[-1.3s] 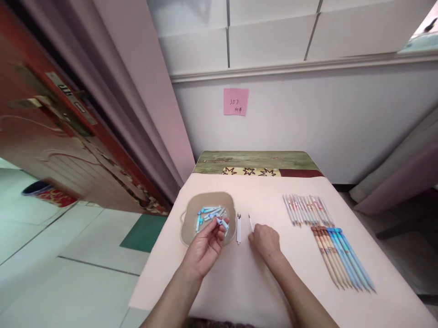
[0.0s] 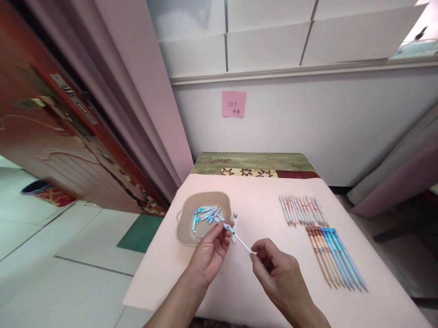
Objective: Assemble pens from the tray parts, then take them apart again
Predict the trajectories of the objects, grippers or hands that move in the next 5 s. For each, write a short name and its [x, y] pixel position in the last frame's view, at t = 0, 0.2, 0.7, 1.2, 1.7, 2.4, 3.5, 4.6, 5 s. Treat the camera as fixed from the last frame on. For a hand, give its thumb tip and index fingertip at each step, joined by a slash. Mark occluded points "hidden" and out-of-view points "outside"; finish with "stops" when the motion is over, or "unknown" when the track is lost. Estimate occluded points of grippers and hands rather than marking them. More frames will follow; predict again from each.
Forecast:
lavender-blue upper pen barrel: [225, 225] [227, 231] [231, 248] [232, 254] [239, 261] [221, 242] [220, 253] stops
light blue lower pen barrel: hidden hidden hidden [239, 278] [258, 267] [252, 266] [245, 271] stops
white ink refill: [243, 243] [245, 249] [247, 272] hidden hidden [237, 247] hidden hidden hidden
left hand: [223, 224]/[225, 221] [226, 229]/[229, 227] [231, 248]/[233, 246] [233, 255]/[237, 256] [242, 262]/[248, 262] [226, 242]/[228, 242] [225, 254]/[226, 250] stops
right hand: [254, 257]/[254, 257] [255, 262]/[256, 267] [258, 290]/[256, 291] [259, 291]/[253, 267] [253, 272]/[250, 263] [247, 267]/[249, 266] [239, 267]/[241, 268] [242, 276]/[243, 274] [237, 275]/[242, 269]

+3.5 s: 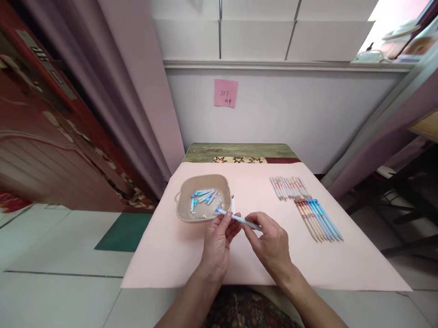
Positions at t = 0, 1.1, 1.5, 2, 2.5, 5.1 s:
lavender-blue upper pen barrel: [227, 214] [227, 210] [225, 212] [227, 212] [227, 211] [246, 204]
light blue lower pen barrel: [250, 225] [251, 226] [249, 227] [248, 228] [242, 226] [250, 226]
left hand: [232, 213]/[231, 213] [235, 212]/[233, 210] [234, 214]/[232, 213] [233, 213]/[233, 211] [236, 215]/[237, 218] [196, 197]/[200, 195]
right hand: [245, 222]/[247, 224] [249, 227]/[249, 228] [244, 229]/[247, 226] [242, 226]/[242, 229] [241, 227]/[240, 234] [252, 221]/[246, 222]

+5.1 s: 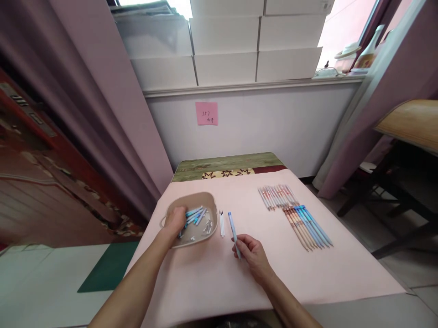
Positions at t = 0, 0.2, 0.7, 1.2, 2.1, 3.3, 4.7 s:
lavender-blue upper pen barrel: [231, 222] [231, 222] [230, 225] [222, 236] [219, 246] [285, 220] [283, 219]
light blue lower pen barrel: [237, 246] [237, 246] [241, 240] [235, 249] [235, 257] [290, 231] [293, 239]
small blue pen top: hidden hidden [208, 223] [212, 229] [211, 240] [282, 211] [278, 210]
left hand: [184, 220]/[187, 217] [184, 218]/[187, 215] [206, 222]/[211, 216] [207, 227]/[207, 222] [207, 234]/[205, 235] [234, 264]/[232, 259] [201, 236]/[207, 234]
right hand: [238, 241]/[233, 243] [238, 242]/[233, 243] [242, 244]/[239, 243] [239, 254]/[235, 253] [237, 260]/[235, 258] [293, 231]/[296, 236] [220, 232]/[219, 220]

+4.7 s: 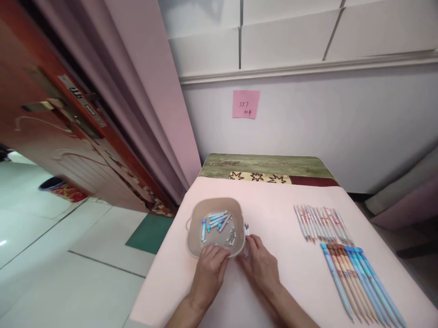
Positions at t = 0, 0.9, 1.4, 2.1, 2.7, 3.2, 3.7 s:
light blue lower pen barrel: hidden hidden hidden [208, 225] [198, 224] [211, 222] [217, 231]
white ink refill: hidden [253, 239] [253, 239] [253, 239] [251, 237] [261, 228] [247, 235]
left hand: [225, 257]/[232, 257] [211, 218]/[217, 218] unknown
right hand: [245, 253]/[245, 239] [261, 246]/[262, 237] [269, 248]/[269, 244] [260, 241]/[260, 246] [257, 249]/[260, 255] [266, 244]/[266, 244] [264, 244]/[262, 242]

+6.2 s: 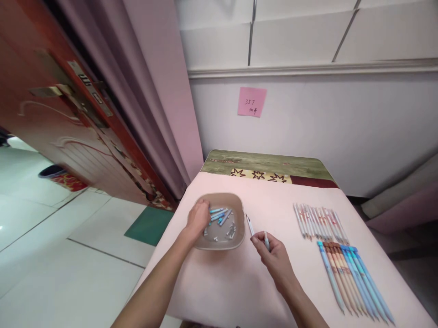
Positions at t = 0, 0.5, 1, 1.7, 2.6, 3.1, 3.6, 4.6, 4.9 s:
light blue lower pen barrel: [266, 241] [264, 241] [263, 241] [268, 242] [262, 242] [268, 238] [267, 233] [258, 237] [261, 238]
small white pen plunger: hidden hidden hidden hidden [231, 228] [249, 233] [249, 228] [238, 231] [241, 233]
left hand: [207, 213]/[212, 210] [226, 223]/[229, 221] [227, 235]/[232, 235] unknown
right hand: [254, 237]/[255, 246] [251, 239]/[253, 247] [251, 238]/[252, 245] [253, 237]/[253, 246] [246, 239]/[248, 245] [251, 235]/[254, 240] [251, 229]/[253, 232] [241, 234]/[244, 238] [244, 235]/[246, 240]

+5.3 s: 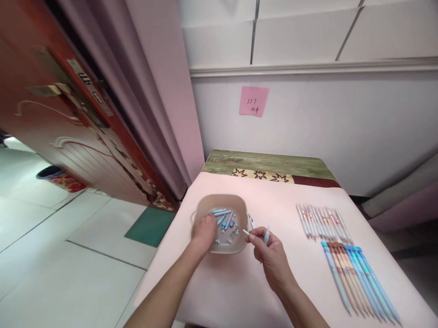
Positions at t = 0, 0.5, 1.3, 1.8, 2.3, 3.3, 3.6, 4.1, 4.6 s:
light blue lower pen barrel: [266, 237] [276, 235] [251, 241] [242, 241] [237, 237] [186, 268] [183, 270] [196, 274] [212, 274]
small white pen plunger: [246, 232] [257, 229] [230, 236] [223, 238] hidden hidden hidden hidden hidden
blue patterned upper pen barrel: hidden [213, 222] [216, 229] [215, 234] [205, 232] [182, 234] [178, 236] [195, 238] [210, 238]
left hand: [208, 223]/[212, 221] [212, 229]/[213, 225] [216, 230]/[215, 229] [218, 234]/[219, 234] [204, 234]/[205, 232] [182, 237]/[183, 232] [178, 240]/[179, 236] [193, 239]/[195, 236] [210, 239]/[213, 235]
right hand: [250, 234]/[252, 238] [259, 230]/[260, 235] [233, 239]/[237, 243] [224, 241]/[230, 246] [233, 236]/[227, 241] [227, 231]/[223, 230] [218, 241]/[217, 240] [219, 225]/[216, 228] [221, 245]/[215, 246]

